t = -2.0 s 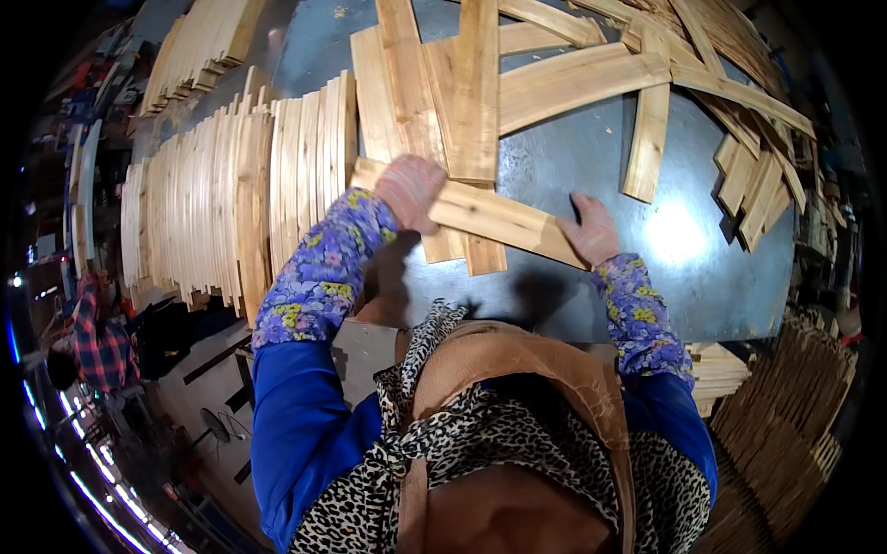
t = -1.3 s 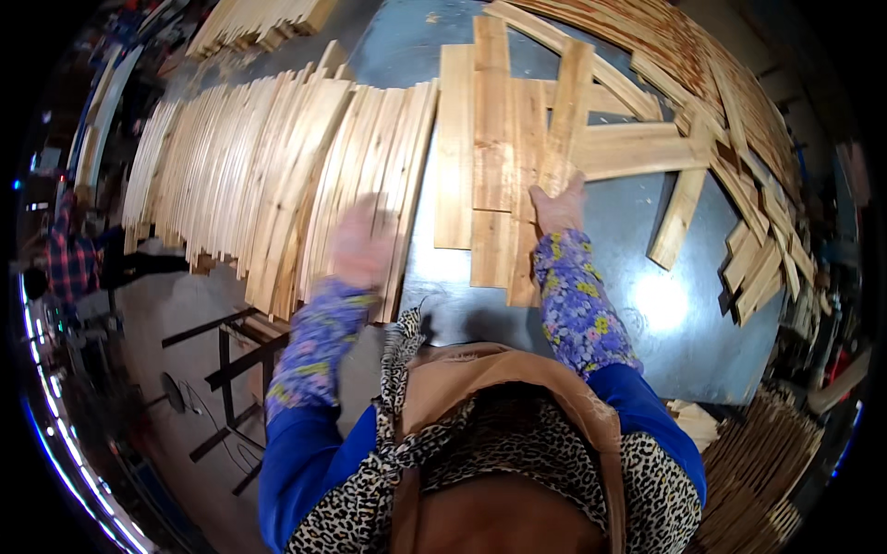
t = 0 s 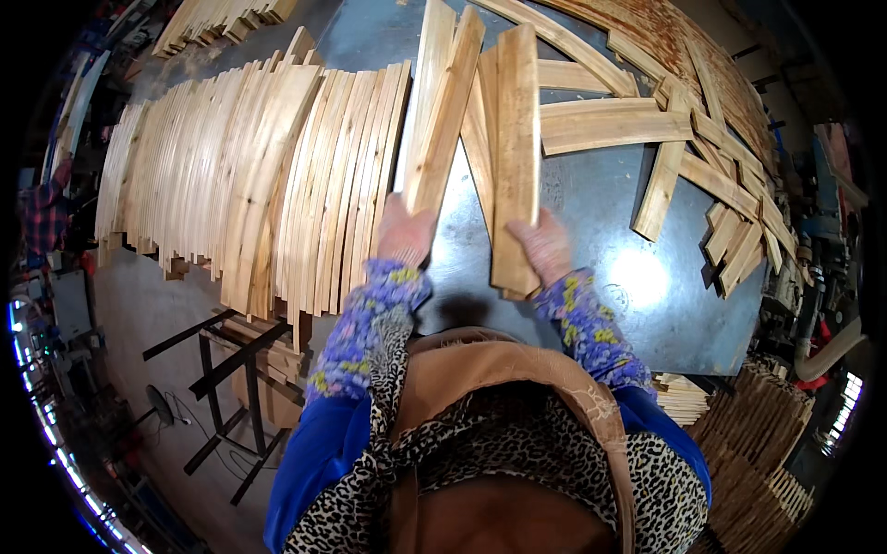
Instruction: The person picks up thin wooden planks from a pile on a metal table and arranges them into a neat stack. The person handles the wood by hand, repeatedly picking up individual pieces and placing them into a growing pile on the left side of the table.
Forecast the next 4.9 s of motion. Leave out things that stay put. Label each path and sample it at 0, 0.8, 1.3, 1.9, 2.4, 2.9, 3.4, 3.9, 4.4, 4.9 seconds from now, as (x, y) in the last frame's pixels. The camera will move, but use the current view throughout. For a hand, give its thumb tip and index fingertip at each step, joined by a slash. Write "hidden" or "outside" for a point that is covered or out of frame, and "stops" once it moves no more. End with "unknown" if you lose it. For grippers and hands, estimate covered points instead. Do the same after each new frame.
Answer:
tan wooden plank: (517, 155) (460, 178) (430, 186) hidden hidden hidden hidden hidden hidden hidden
tan wooden plank: (443, 118) (408, 173) (405, 168) hidden hidden hidden hidden hidden hidden hidden
pale wooden plank: (425, 97) (387, 162) (379, 153) hidden hidden hidden hidden hidden hidden hidden
wide golden wooden plank: (617, 129) (617, 129) (617, 129) (380, 148) (350, 160) (251, 170) (293, 169) (333, 160) (666, 274) (621, 333)
wide pale wooden plank: (268, 180) (268, 180) (268, 180) (268, 180) (251, 151) (227, 148) (266, 137) (264, 137) hidden hidden
left hand: (434, 213)/(402, 203) (414, 287)/(385, 245) (424, 290)/(392, 254) (380, 213)/(372, 207) (261, 232)/(233, 210) (248, 237)/(219, 220) (283, 234)/(251, 203) (276, 231)/(239, 192) (470, 284)/(478, 248) (350, 164)/(335, 139)
right hand: (510, 221)/(518, 210) (449, 239)/(463, 215) (429, 116)/(442, 80) (386, 131)/(394, 111) (348, 142)/(330, 144) (264, 176)/(256, 171) (290, 217)/(297, 217) (336, 194)/(344, 180) (659, 287)/(655, 274) (600, 343)/(589, 301)

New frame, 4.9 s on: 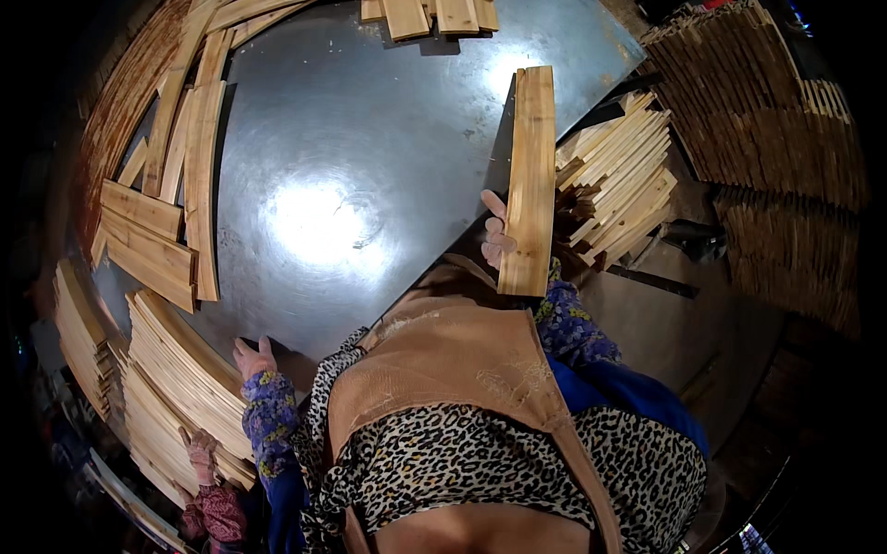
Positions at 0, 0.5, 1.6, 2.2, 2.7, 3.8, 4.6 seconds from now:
wide golden wooden plank: (529, 180) (437, 108) (219, 113) hidden hidden hidden hidden
light brown wooden plank: (146, 270) (146, 270) (146, 270) (166, 198) (191, 212) (198, 282) (179, 276)
light brown wooden plank: (148, 247) (148, 247) (148, 247) (172, 168) (229, 144) (207, 277) (225, 256)
light brown wooden plank: (141, 211) (141, 211) (141, 211) (195, 109) (241, 87) (228, 224) (229, 202)
left hand: (262, 338)/(235, 339) (248, 327)/(219, 331) (184, 289)/(162, 306) (233, 220)/(196, 238) (224, 257)/(206, 247) (214, 325)/(233, 297) (214, 343)/(215, 311)
right hand: (530, 204)/(482, 195) (460, 148)/(398, 154) (133, 212)/(134, 173) (230, 151)/(250, 121) (290, 177)/(316, 156) (227, 258)/(229, 260) (238, 257)/(245, 240)

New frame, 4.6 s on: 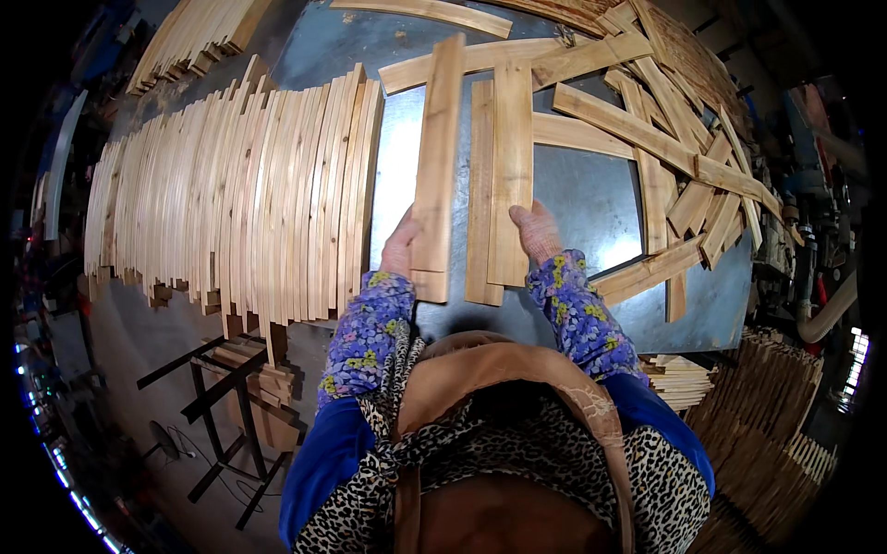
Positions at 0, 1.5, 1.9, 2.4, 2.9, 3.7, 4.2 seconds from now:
light brown wooden plank: (438, 155) (380, 156) hidden hidden hidden hidden hidden
light brown wooden plank: (482, 191) (387, 171) hidden hidden hidden hidden hidden
light brown wooden plank: (511, 169) (398, 168) hidden hidden hidden hidden hidden
long pale wooden plank: (471, 60) (471, 60) (490, 57) (451, 13) (456, 12) (399, 208) hidden
pale wooden plank: (423, 8) (423, 8) (423, 8) (423, 8) (458, 18) (385, 207) hidden
brown wooden plank: (589, 60) (589, 60) (582, 45) (586, 121) (597, 135) (431, 167) (344, 257)
left hand: (421, 222)/(434, 206) (428, 229)/(412, 193) (433, 96)/(426, 64) (382, 11)/outside (394, 28)/(398, 20) (379, 231)/(367, 183) (295, 297)/(280, 238)
right hand: (508, 207)/(504, 201) (405, 205)/(417, 177) (523, 66)/(564, 55) (537, 190)/(571, 165) (562, 180)/(585, 173) (426, 236)/(427, 186) (419, 264)/(393, 232)

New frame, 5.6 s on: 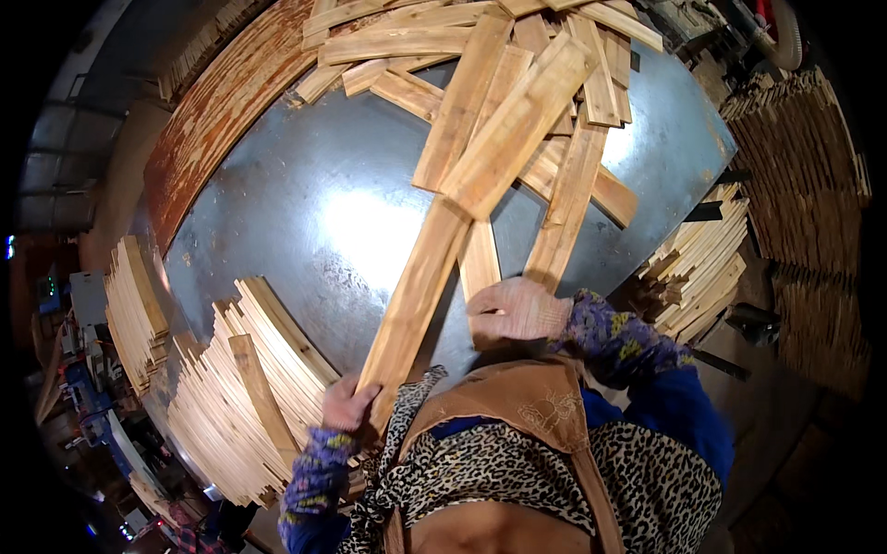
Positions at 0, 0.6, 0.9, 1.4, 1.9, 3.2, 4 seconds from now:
golden wooden plank: (413, 305) (402, 102) hidden hidden hidden hidden hidden
tan wooden plank: (464, 100) (464, 100) (468, 66) (471, 142) (312, 348) (319, 350) (319, 350)
wide pale wooden plank: hidden outside outside (533, 58) (393, 263) (340, 228) (381, 527)
left hand: (374, 384)/(369, 375) (329, 29)/(314, 27) (494, 141)/(453, 104) (470, 195)/(446, 195) (353, 392)/(333, 388) (425, 315)/(425, 309) (412, 487)/(413, 485)
right hand: (476, 322)/(478, 312) (400, 307)/(351, 279) (517, 82)/(512, 66) (501, 118)/(530, 97) (473, 287)/(446, 255) (449, 223)/(416, 244) (454, 207)/(425, 192)

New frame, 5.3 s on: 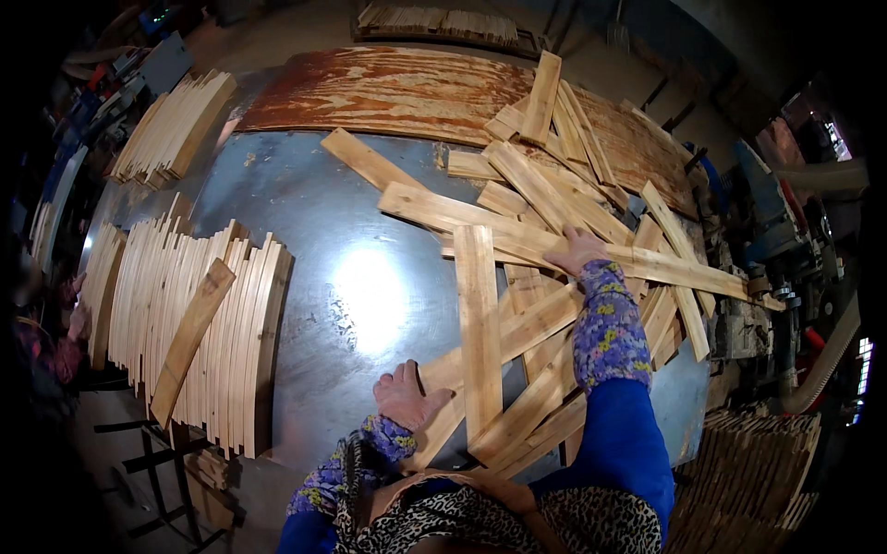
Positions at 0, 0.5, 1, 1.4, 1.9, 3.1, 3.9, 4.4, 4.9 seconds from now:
tan wooden plank: (480, 330) (428, 351) (274, 322) (228, 358) (228, 358) hidden hidden hidden hidden
light wooden plank: (478, 224) (375, 294) (353, 347) (308, 313) (283, 317) hidden hidden hidden hidden
streaked wooden plank: hidden (424, 335) (424, 335) (424, 335) (458, 353) (372, 316) (306, 287) (219, 537) outside
short tan wooden plank: (377, 166) (377, 166) (377, 166) (377, 166) (377, 166) (401, 182) (289, 307) stops
left hand: (448, 393)/(413, 369) (445, 371)/(423, 359) (279, 336)/(262, 307) (300, 369)/(295, 337) (330, 416)/(330, 373) (312, 366)/(327, 360) (252, 405)/(260, 376) outside/(241, 553) outside
right hand: (542, 260)/(564, 227) (449, 340)/(455, 305) (375, 422)/(399, 382) (306, 434)/(319, 410) (421, 387)/(429, 380) (422, 218)/(446, 185) (325, 389)/(328, 366) (363, 429)/(353, 406) (333, 383)/(334, 362)

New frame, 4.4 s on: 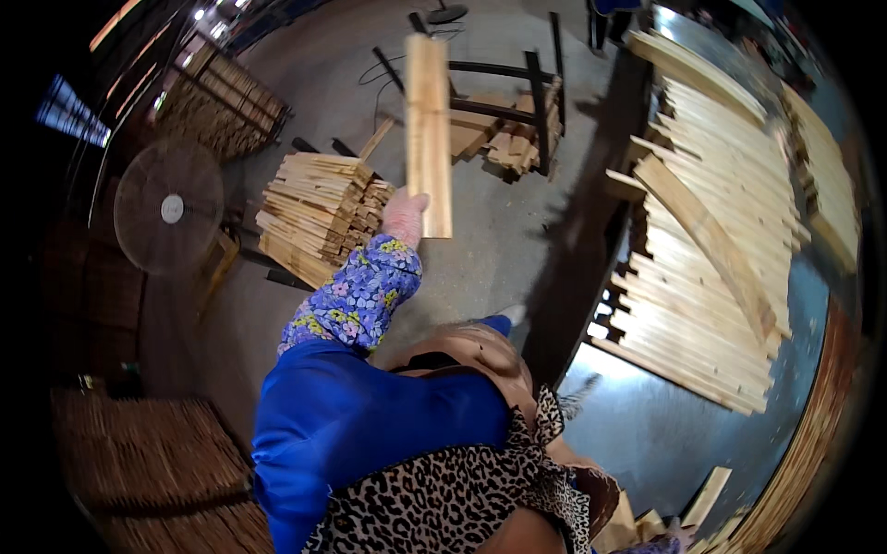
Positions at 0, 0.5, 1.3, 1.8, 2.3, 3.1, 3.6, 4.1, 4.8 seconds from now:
streaked wooden plank: (428, 136) (298, 262) hidden hidden hidden hidden hidden hidden hidden
pale knotted wooden plank: hidden hidden (710, 477) (724, 471) (713, 437) (738, 389) hidden hidden hidden
long light wooden plank: hidden hidden (683, 546) (683, 546) outside (699, 546) (717, 507) (756, 447) (714, 423)
tan wooden plank: hidden hidden hidden hidden outside outside (716, 549) (727, 472) (725, 409)
golden wooden plank: hidden hidden hidden hidden hidden hidden outside outside (663, 549)
left hand: (425, 195)/(425, 191) (306, 243)/(302, 246) (616, 287)/(621, 274) (681, 432)/(688, 417) (663, 407)/(690, 403) (717, 457)/(741, 445) (715, 501)/(720, 481) (757, 462)/(764, 453) (665, 406)/(697, 397)
right hand: (566, 399)/(590, 390) (621, 378)/(637, 378) (602, 522)/(610, 525) (673, 518)/(685, 517) (672, 520)/(672, 548) outside (711, 535)/outside (656, 461)/(662, 470) (671, 521)/outside

